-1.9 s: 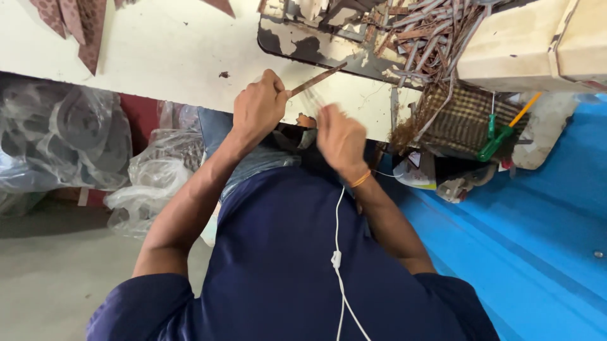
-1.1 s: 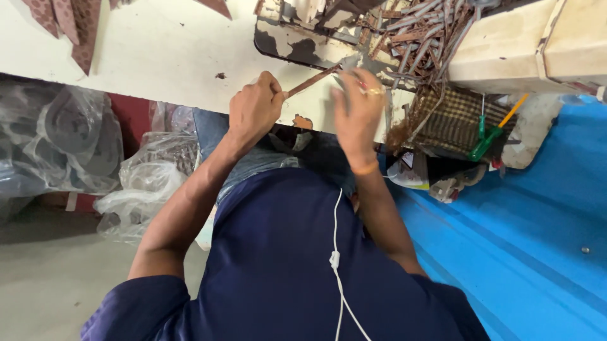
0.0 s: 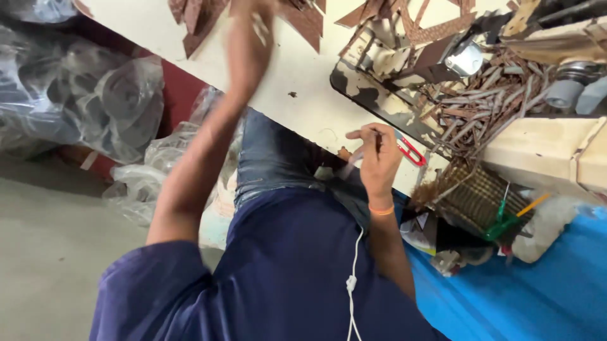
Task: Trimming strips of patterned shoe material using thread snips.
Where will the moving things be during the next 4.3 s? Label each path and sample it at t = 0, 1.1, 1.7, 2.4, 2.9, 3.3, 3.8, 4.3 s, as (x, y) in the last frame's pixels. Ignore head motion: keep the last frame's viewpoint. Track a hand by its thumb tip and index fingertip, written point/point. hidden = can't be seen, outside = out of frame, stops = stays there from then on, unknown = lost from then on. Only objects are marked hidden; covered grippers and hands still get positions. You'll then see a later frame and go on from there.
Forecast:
thin brown strip: (356, 158) (385, 131) (402, 134) (343, 139) (336, 136) (350, 134) (348, 126) (345, 130)
V-shaped brown patterned piece: hidden (358, 118) (346, 116) (353, 127) (349, 117) (349, 140) (335, 143) (340, 148)
left hand: (292, 38)/(294, 34) (315, 127)/(323, 127) (335, 108)/(341, 101) (345, 124)/(349, 120) (340, 112)/(344, 108) (340, 133)/(349, 130) (341, 133)/(344, 130) (333, 139)/(337, 137)
right hand: (364, 132)/(361, 127) (361, 138)/(354, 134) (371, 140)/(364, 130) (345, 140)/(349, 122) (339, 163)/(337, 152) (352, 143)/(351, 138) (345, 144)/(346, 139) (347, 133)/(353, 124)

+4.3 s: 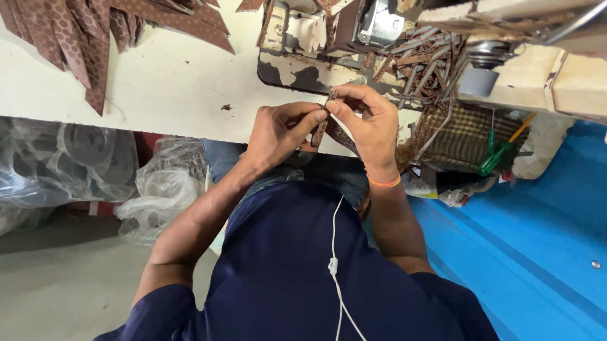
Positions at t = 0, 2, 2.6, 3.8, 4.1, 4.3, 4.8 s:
thin brown strip: (329, 102) (297, 120) (291, 117) (321, 123) (322, 122) (320, 122) (328, 123)
V-shaped brown patterned piece: (330, 123) (301, 142) (297, 139) (322, 155) stops
left hand: (319, 116)/(324, 112) (292, 133)/(288, 125) (289, 130)/(286, 122) (311, 137)/(314, 130) (313, 135)/(318, 137) (314, 136)/(315, 141) (309, 139)/(314, 128)

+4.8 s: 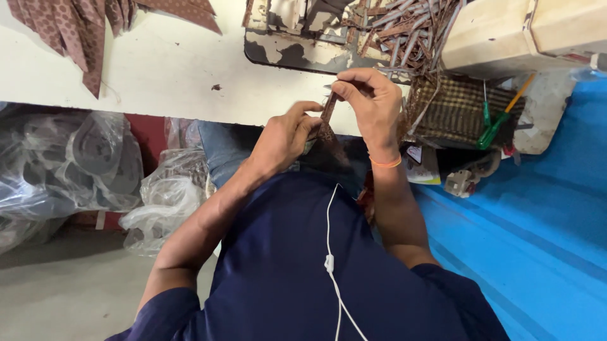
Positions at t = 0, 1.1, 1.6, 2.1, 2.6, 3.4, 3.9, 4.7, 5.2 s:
red thread snips: (373, 100) (373, 100) (373, 100) (373, 100) (373, 100) (373, 100) (342, 118) (289, 71) (298, 81)
thin brown strip: (329, 104) (319, 77) (341, 18) (336, 13) hidden hidden hidden hidden hidden
V-shaped brown patterned piece: (326, 133) (314, 105) (336, 51) (328, 41) (337, 25) (322, 41) (337, 33) (324, 26) (326, 23)
left hand: (312, 121)/(317, 110) (317, 109)/(302, 74) (338, 39)/(318, 16) (337, 19)/(321, 25) (331, 25)/(321, 1) (318, 31)/(322, 6) (317, 34)/(319, 3) (246, 69)/(245, 47) (227, 89)/(224, 72)
right hand: (338, 85)/(341, 78) (330, 112)/(327, 107) (337, 71)/(354, 39) (334, 48)/(345, 16) (344, 37)/(359, 6) (384, 63)/(399, 40) (336, 128)/(343, 114) (294, 54)/(281, 73) (299, 72)/(283, 85)

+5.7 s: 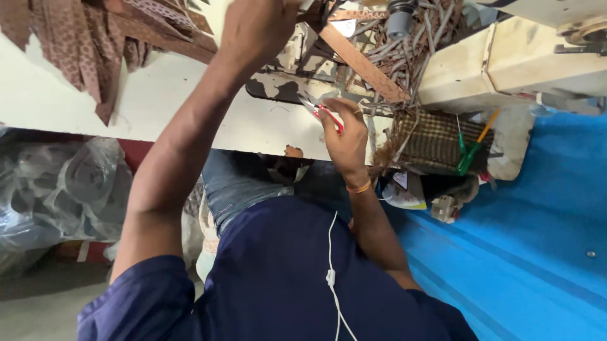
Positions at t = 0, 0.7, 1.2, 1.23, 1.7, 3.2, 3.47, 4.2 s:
red thread snips: (322, 114) (328, 122) (328, 122) (328, 122) (328, 122) (335, 120) (308, 116) (290, 131)
right hand: (323, 113)/(330, 101) (346, 71)/(343, 28) unknown

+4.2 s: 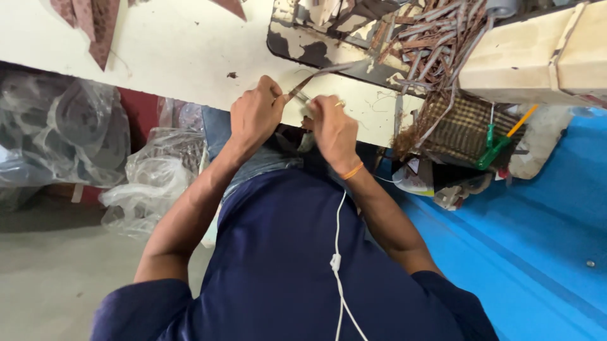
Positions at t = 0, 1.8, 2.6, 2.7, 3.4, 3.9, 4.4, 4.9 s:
red thread snips: (305, 100) (360, 96) stops
thin brown strip: (318, 74) (336, 115) (315, 107) (314, 101) (344, 107) (348, 104) (343, 98) (379, 35)
V-shaped brown patterned piece: hidden hidden (325, 84) (325, 83) (337, 134) (342, 139) (336, 132) (359, 70)
right hand: (317, 100)/(319, 97) (337, 107)/(345, 86) (322, 127)/(329, 116) (323, 139)/(320, 133) (347, 113)/(350, 110) (354, 102)/(371, 98) (351, 106)/(363, 101) (362, 91)/(381, 57)

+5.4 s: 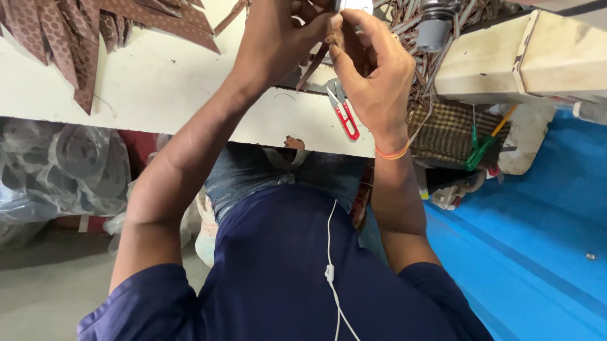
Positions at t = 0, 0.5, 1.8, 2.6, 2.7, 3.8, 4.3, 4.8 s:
red thread snips: (343, 112) (343, 112) (331, 109) (320, 83) (314, 80) (340, 100) stops
V-shaped brown patterned piece: (332, 36) (343, 21) (353, 27) (346, 7) (345, 4) (337, 1) outside hidden
left hand: (333, 16)/(328, 18) (333, 17)/(318, 7) (283, 45)/(280, 38) outside outside (331, 21)/outside outside outside
right hand: (336, 46)/(348, 12) (351, 33)/outside (341, 91)/(323, 99) (321, 87)/(329, 74) (320, 87)/(329, 72) unknown

